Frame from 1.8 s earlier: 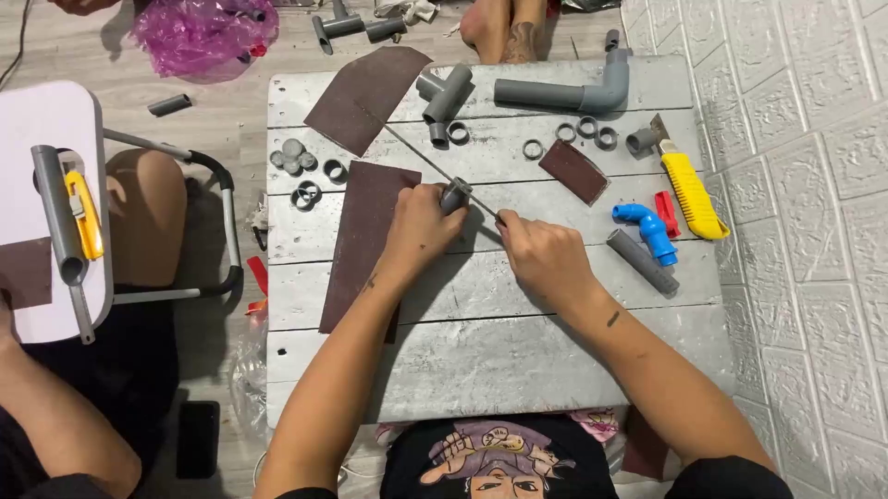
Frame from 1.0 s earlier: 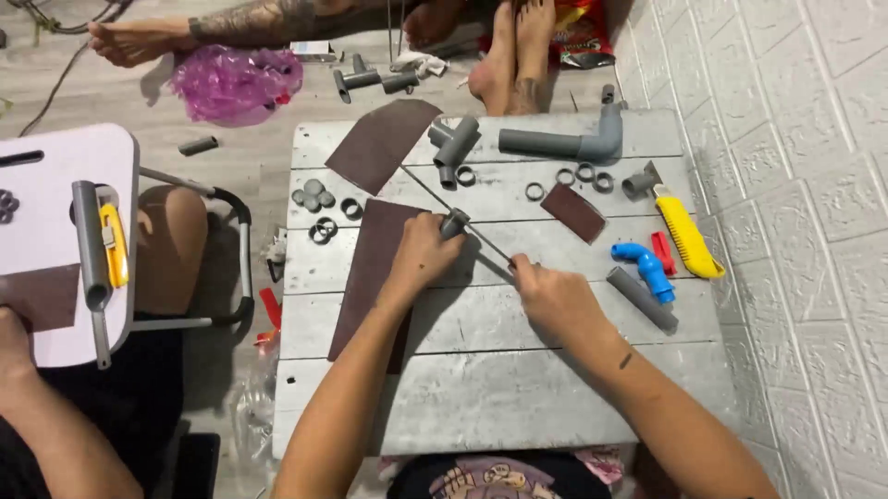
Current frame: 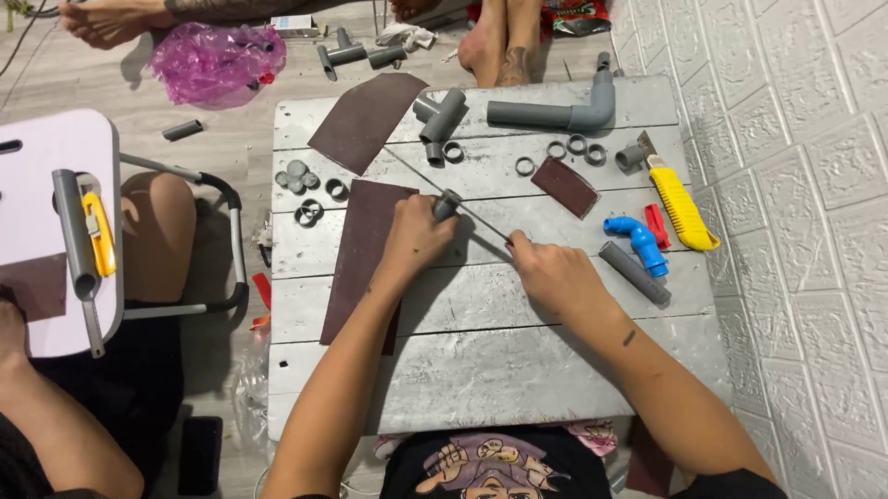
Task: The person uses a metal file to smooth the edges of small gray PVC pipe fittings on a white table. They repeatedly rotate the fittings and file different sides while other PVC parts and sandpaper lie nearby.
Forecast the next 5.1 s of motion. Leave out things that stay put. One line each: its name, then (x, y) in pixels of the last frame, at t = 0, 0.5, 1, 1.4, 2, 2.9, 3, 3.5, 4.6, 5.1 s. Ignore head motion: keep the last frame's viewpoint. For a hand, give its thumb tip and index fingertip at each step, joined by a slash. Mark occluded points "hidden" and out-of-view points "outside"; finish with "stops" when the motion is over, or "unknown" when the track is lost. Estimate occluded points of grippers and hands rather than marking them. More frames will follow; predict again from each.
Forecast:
short gray PVC pipe piece: (443, 208) (443, 206) (443, 205) (445, 206) (436, 198) (456, 214) (456, 215) (450, 209) (406, 198) (400, 197)
left hand: (447, 220)/(441, 231) (448, 215)/(439, 231) (449, 218)/(441, 230) (450, 221)/(443, 233) (445, 214)/(438, 227) (463, 225)/(451, 241) (463, 225)/(450, 242) (456, 221)/(443, 238) (417, 210)/(405, 229) (414, 205)/(401, 224)

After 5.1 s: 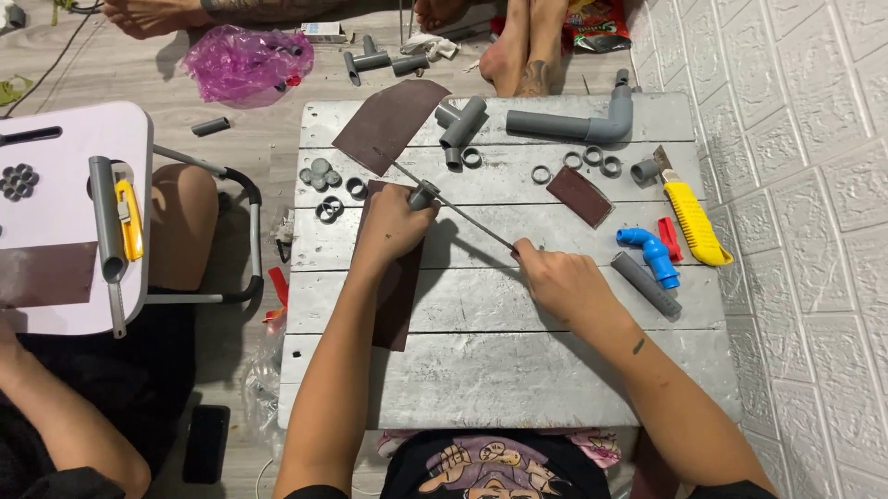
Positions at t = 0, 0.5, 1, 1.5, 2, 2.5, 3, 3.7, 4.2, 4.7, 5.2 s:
long thin metal blade with black handle: (465, 216) (464, 214) (465, 217) (458, 215) (485, 199) (462, 212) (497, 220) (504, 225) stops
short gray PVC pipe piece: (419, 198) (418, 197) (421, 204) (432, 208) (402, 198) (433, 210) (477, 224) hidden hidden (531, 273) hidden
left hand: (432, 207)/(418, 224) (426, 209)/(419, 225) (440, 213)/(433, 217) (444, 226)/(440, 236) (414, 208)/(409, 229) (440, 224)/(429, 240) (484, 239)/(467, 223) (501, 235)/(519, 201) (446, 189)/(520, 153) (575, 348)/(610, 306) (489, 251)/(495, 243)
right hand: (524, 262)/(528, 259) (528, 261)/(526, 260) (528, 261)/(526, 259) (522, 259)/(515, 253) (536, 248)/(536, 241) (515, 260)/(515, 252) (534, 260)/(538, 240) (484, 307)/(468, 268) (491, 309)/(487, 242) (575, 248)/(477, 300) (559, 232)/(535, 219)

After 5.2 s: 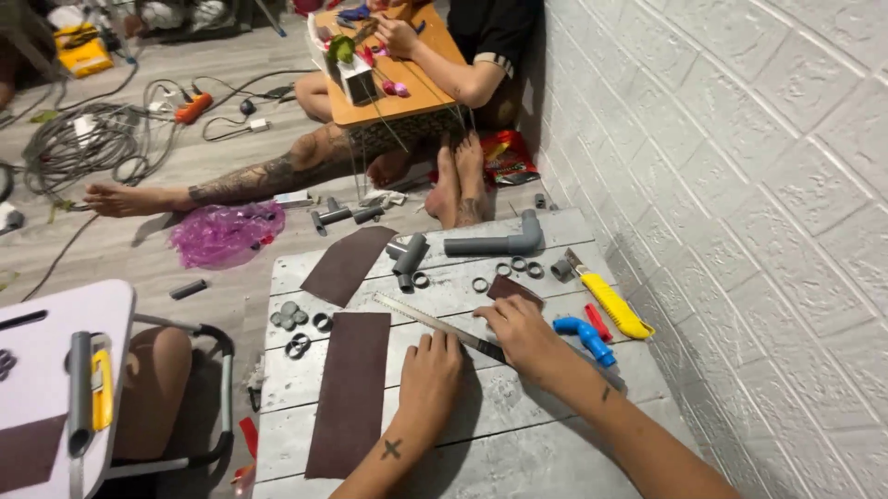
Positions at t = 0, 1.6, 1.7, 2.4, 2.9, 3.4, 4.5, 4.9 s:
long thin metal blade with black handle: (461, 334) (461, 334) (461, 334) (465, 327) (427, 309) (426, 316) (432, 342) (430, 339)
short gray PVC pipe piece: hidden hidden hidden (429, 345) (420, 327) (409, 319) (393, 319) (397, 318)
left hand: (448, 358)/(452, 350) (437, 361)/(429, 343) (445, 361)/(438, 339) (444, 343)/(436, 323) (433, 331)/(420, 316) (420, 327)/(409, 315) (400, 324)/(392, 316) (402, 325)/(395, 317)

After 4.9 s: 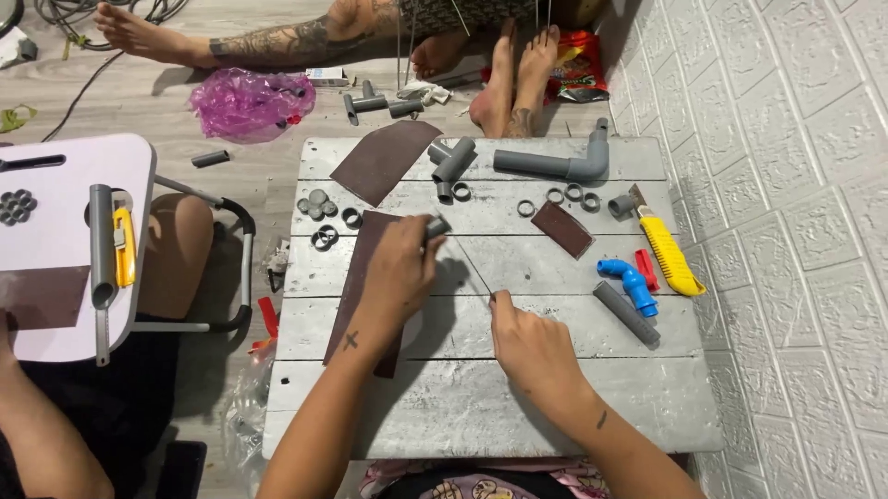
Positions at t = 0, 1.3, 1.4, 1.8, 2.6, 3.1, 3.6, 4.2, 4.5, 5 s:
long thin metal blade with black handle: (465, 256) (574, 331) (582, 335) (608, 338) (524, 293) (499, 278) (502, 290) (503, 295) (504, 291) (501, 273)
short gray PVC pipe piece: (431, 229) (467, 388) (504, 444) (475, 420) (487, 273) stops
left hand: (439, 238)/(432, 227) (491, 393)/(484, 366) (507, 443)/(500, 429) (477, 415)/(485, 386) (492, 283)/(485, 267) stops
right hand: (496, 312)/(504, 321) (572, 397)/(554, 408) (572, 397)/(553, 406) (583, 399)/(562, 408) (527, 351)/(524, 353) (506, 329)/(507, 339) (508, 344)/(509, 351) (505, 353)/(508, 358) (510, 348)/(511, 354) (504, 335)/(506, 339)

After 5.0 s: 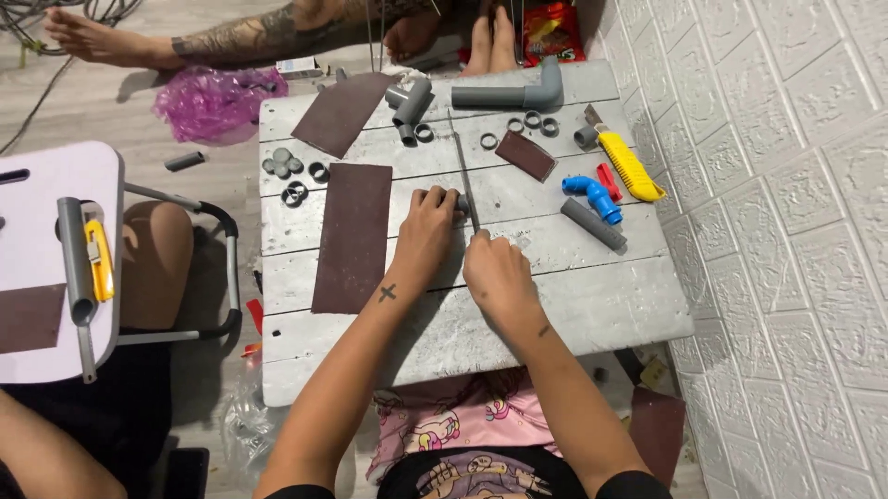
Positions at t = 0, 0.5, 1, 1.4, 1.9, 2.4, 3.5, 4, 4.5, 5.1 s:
long thin metal blade with black handle: (468, 193) (470, 196) (470, 203) (468, 197) (472, 216) (471, 209) (474, 214) (476, 221) (473, 208) (471, 204)
right hand: (480, 254)/(485, 262) (481, 251)/(486, 265) (483, 256)/(488, 270) (482, 256)/(486, 265) (486, 265)/(489, 281) (485, 261)/(489, 279) (486, 265)/(491, 285) (489, 267)/(494, 288) (483, 255)/(489, 275) (483, 252)/(490, 272)

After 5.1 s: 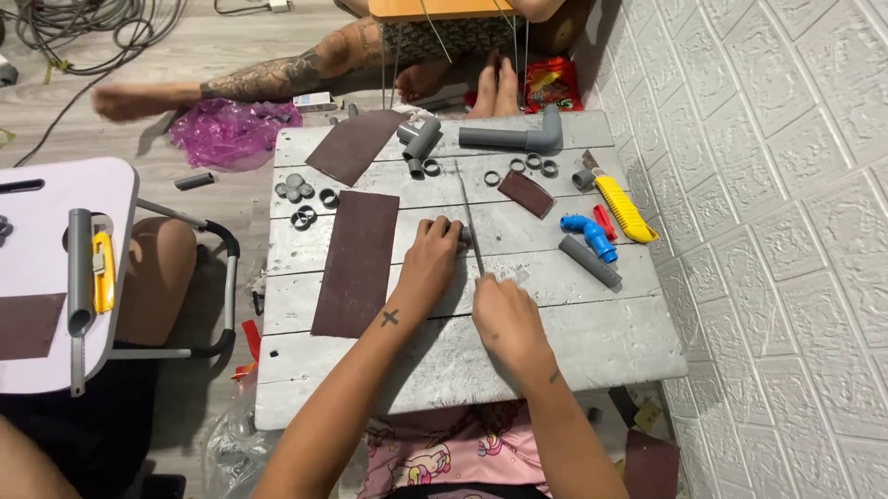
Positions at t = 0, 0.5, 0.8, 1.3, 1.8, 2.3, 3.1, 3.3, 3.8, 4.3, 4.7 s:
long thin metal blade with black handle: (473, 236) (478, 250) (472, 229) (473, 231) (478, 254) (482, 269) (498, 310) (494, 302) (470, 227) (478, 267) (475, 249)
right hand: (483, 283)/(488, 303) (487, 296)/(491, 315) (483, 277)/(487, 297) (485, 280)/(487, 301) (490, 297)/(497, 324) (497, 323)/(500, 343) (507, 366)/(518, 388) (503, 354)/(515, 379) (477, 269)/(483, 296) (491, 313)/(492, 339) (484, 292)/(491, 318)

